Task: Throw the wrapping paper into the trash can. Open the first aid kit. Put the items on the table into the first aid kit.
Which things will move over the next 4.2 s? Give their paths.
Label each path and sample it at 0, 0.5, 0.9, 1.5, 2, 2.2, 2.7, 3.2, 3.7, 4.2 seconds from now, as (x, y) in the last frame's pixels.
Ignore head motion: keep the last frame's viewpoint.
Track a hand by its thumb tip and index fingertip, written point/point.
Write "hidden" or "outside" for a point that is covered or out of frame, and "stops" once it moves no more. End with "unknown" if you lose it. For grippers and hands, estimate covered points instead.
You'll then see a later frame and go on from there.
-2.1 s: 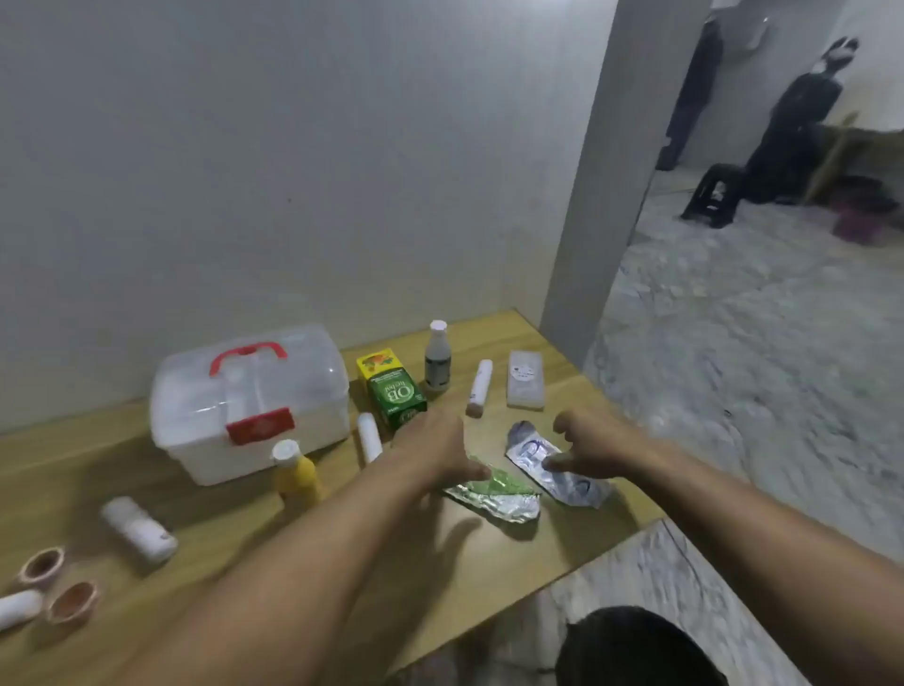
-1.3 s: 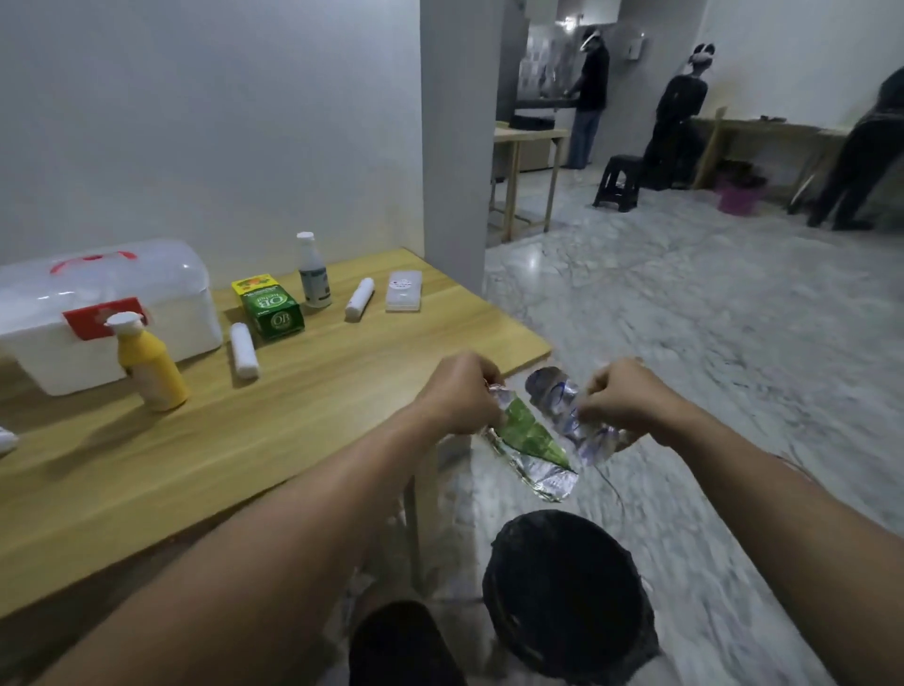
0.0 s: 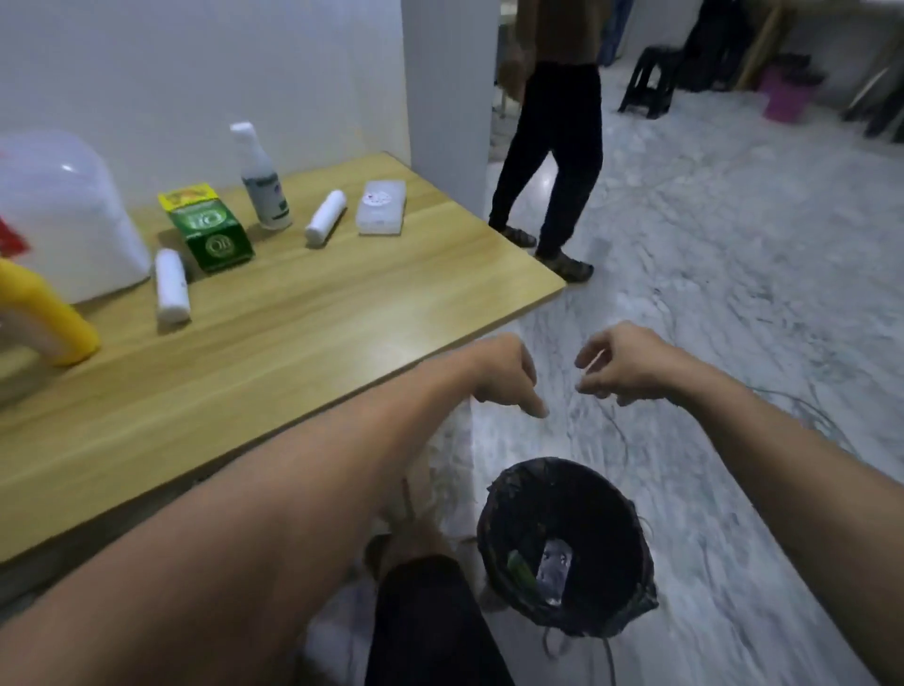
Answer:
first aid kit with clear lid and red latch: (56, 219) (56, 219) (56, 219) (17, 237) (4, 235) outside outside (5, 209) (13, 204) (13, 204)
left hand: (549, 408)/(531, 391) (228, 251)/(223, 232) outside outside outside outside outside outside outside outside
right hand: (574, 387)/(577, 369) (300, 240)/(302, 220) (15, 203)/outside (28, 234)/(17, 222) outside outside outside outside outside (182, 243)/(197, 210)

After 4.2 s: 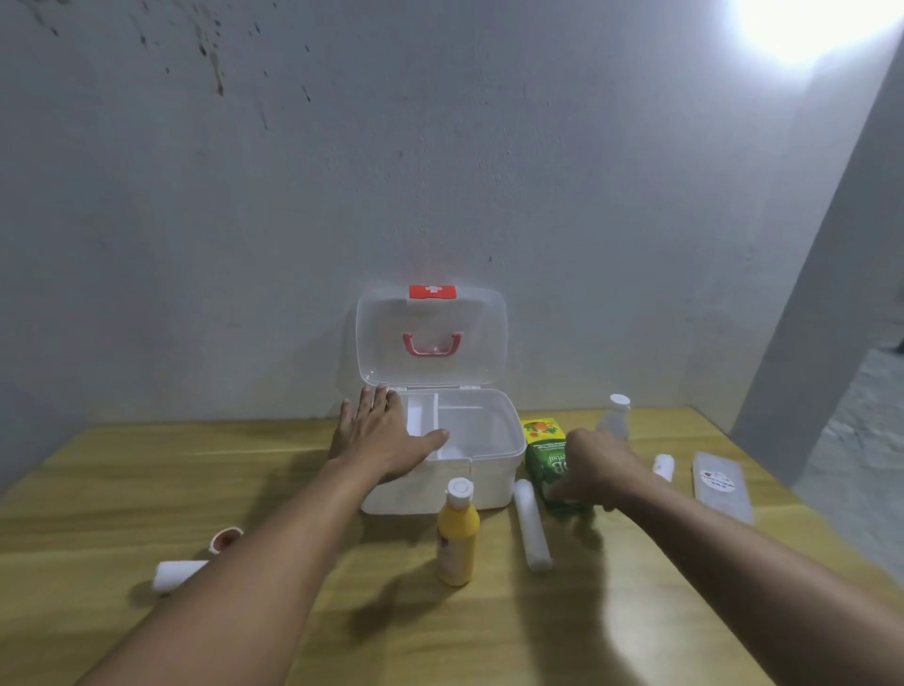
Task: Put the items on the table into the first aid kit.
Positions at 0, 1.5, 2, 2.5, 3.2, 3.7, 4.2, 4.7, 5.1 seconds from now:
green and yellow medicine box: (552, 461) (452, 444) (453, 441) (461, 447) stops
flat translucent plastic case: (722, 487) (722, 487) (722, 487) (722, 487) (705, 460) (533, 387) (453, 432) stops
clear bottle with white cap: (614, 420) (614, 420) (614, 420) (614, 420) (614, 420) (614, 420) (614, 420) (614, 420) (609, 443)
left hand: (444, 427)/(391, 383) (424, 417)/(406, 379) (437, 410)/(424, 387) (438, 414)/(434, 385) stops
right hand: (553, 489)/(576, 466) (466, 455)/(458, 426) (458, 455)/(462, 425) (595, 430)/(598, 427) (715, 481)/(728, 476) (562, 408)/(557, 383) (456, 448)/(452, 419) (488, 406)/(485, 387) (627, 416)/(605, 404)

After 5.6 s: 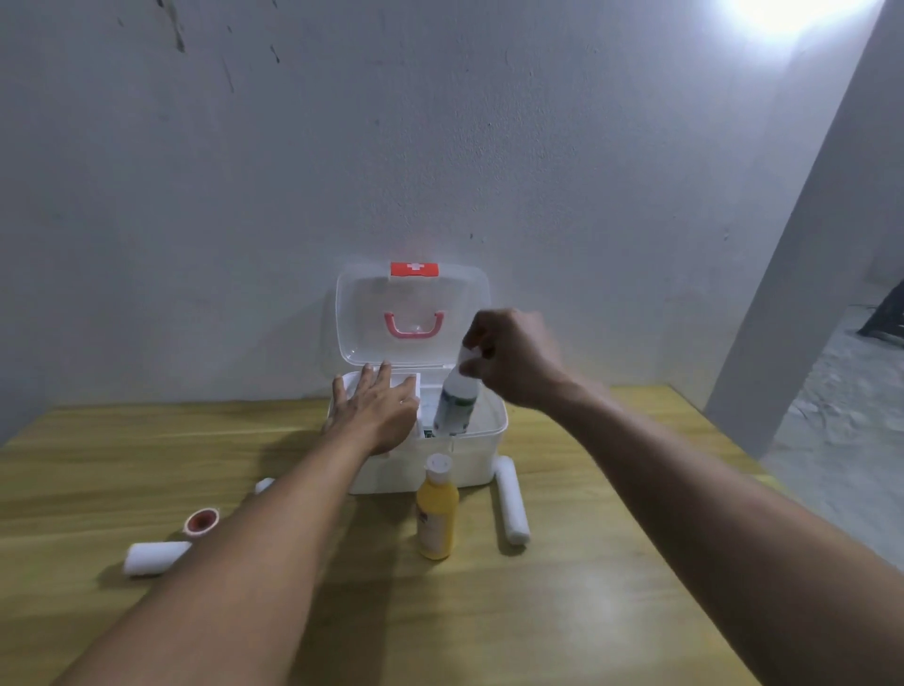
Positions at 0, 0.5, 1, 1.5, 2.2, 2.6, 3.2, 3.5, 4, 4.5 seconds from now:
clear bottle with white cap: (458, 396) (438, 413) stops
yellow bottle with white cap: (436, 508) (436, 508) (444, 488) (474, 400) (480, 414) stops
long white bandage roll: (511, 501) (511, 501) (511, 501) (511, 501) (511, 501) (512, 503) (537, 397) (610, 446) (609, 458) (476, 376)
white bandage roll: (639, 455) (639, 455) (639, 455) (639, 455) (639, 455) (639, 455) (639, 455) (639, 455) (633, 466) (493, 369)
right hand: (464, 364)/(465, 341) (438, 407)/(439, 379) (449, 456)/(443, 430) (482, 365)/(484, 363) (476, 399)/(484, 379) (506, 493)/(517, 487) (525, 379)/(530, 347) (617, 428)/(613, 428) (598, 433)/(609, 423) (458, 366)/(482, 337)

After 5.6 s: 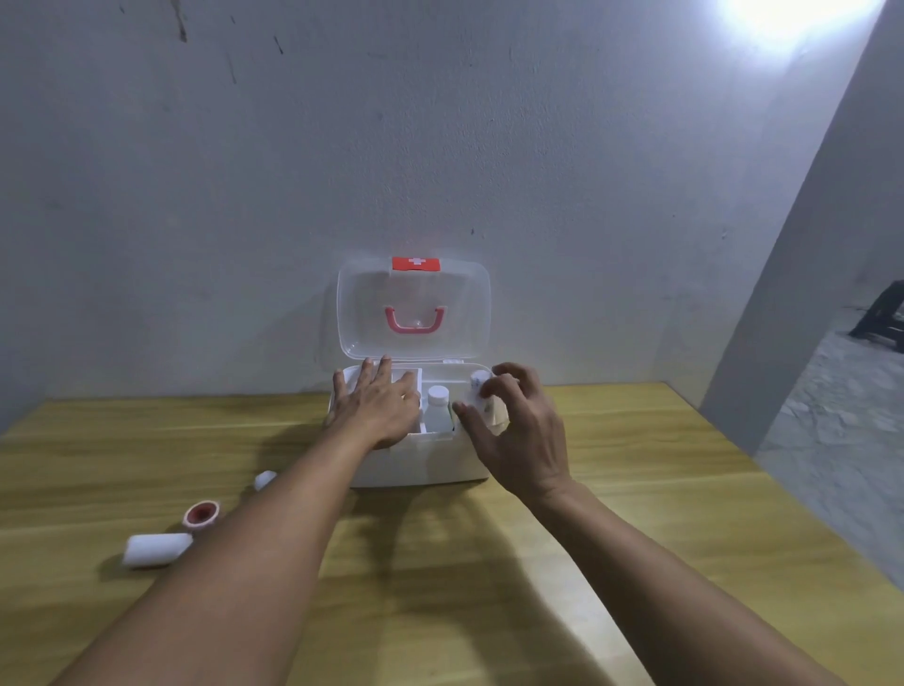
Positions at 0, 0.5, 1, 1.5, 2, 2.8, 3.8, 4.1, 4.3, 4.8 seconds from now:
white bandage roll: (264, 481) (264, 481) (264, 481) (264, 481) (264, 481) (299, 523) (404, 399) stops
short white bandage roll: (157, 549) (157, 549) (187, 530) (216, 511) (243, 494) (294, 492) (350, 410) (366, 387) stops
left hand: (410, 385)/(412, 362) (408, 383)/(405, 358) (292, 410)/(311, 411) (188, 542)/(215, 522) (221, 502)/(249, 493) (265, 501)/(306, 488) (360, 378)/(406, 344) (341, 382)/(373, 337) (317, 412)/(312, 389) (232, 582)/(247, 527)
right hand: (461, 399)/(485, 393) (463, 413)/(456, 367) (430, 447)/(440, 379) (426, 457)/(443, 378) stops

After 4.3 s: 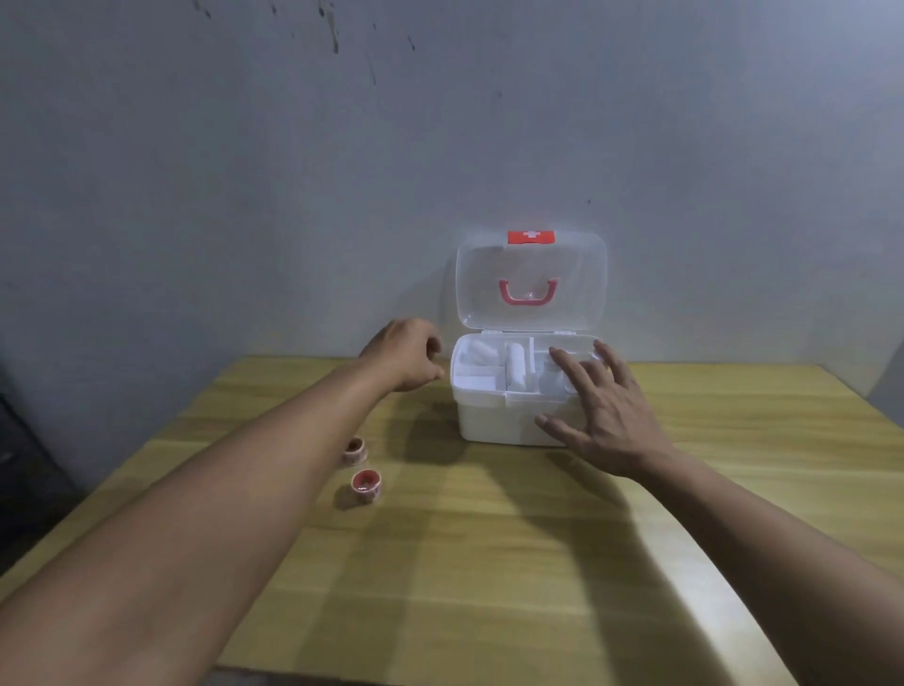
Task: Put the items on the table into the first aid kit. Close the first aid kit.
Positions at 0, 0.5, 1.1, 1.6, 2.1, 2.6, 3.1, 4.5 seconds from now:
first aid kit with clear lid and red latch: (527, 355) (527, 355) (527, 355) (527, 355) (527, 355) (527, 355) (534, 353) (533, 376)
red and white tape roll: (353, 450) hidden hidden (475, 359) (492, 364) hidden hidden hidden
red and white tape roll: (366, 485) (365, 488) hidden hidden hidden hidden hidden (494, 375)
left hand: (442, 371)/(437, 351) (378, 501)/(387, 462) (457, 396)/(461, 370) (475, 386)/(488, 362) (504, 380)/(504, 337) (506, 354)/(492, 326) (506, 352)/(492, 367) (475, 330)/(467, 296)
right hand: (540, 412)/(558, 346) (540, 414)/(559, 345) (541, 413)/(560, 345) (541, 412)/(559, 344) (540, 412)/(560, 343) (559, 396)/(561, 331) (556, 314)/(555, 285) (553, 346)/(558, 339)

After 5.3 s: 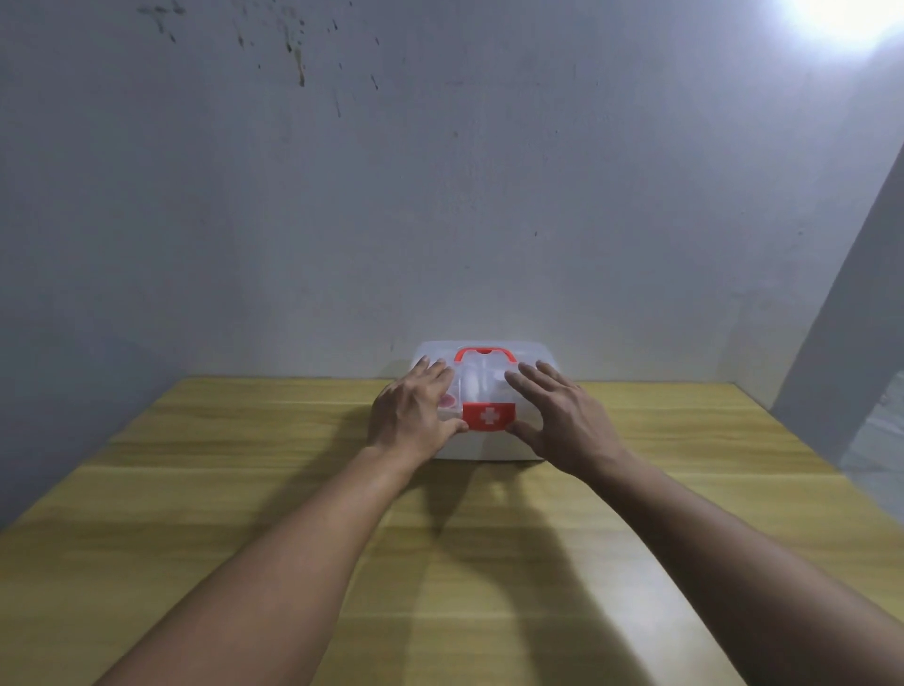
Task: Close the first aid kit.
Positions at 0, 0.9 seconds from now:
first aid kit with clear lid and red latch: (484, 400) (484, 379)
left hand: (469, 420)/(452, 362) (466, 396)/(451, 347)
right hand: (505, 421)/(508, 368) (505, 396)/(505, 350)

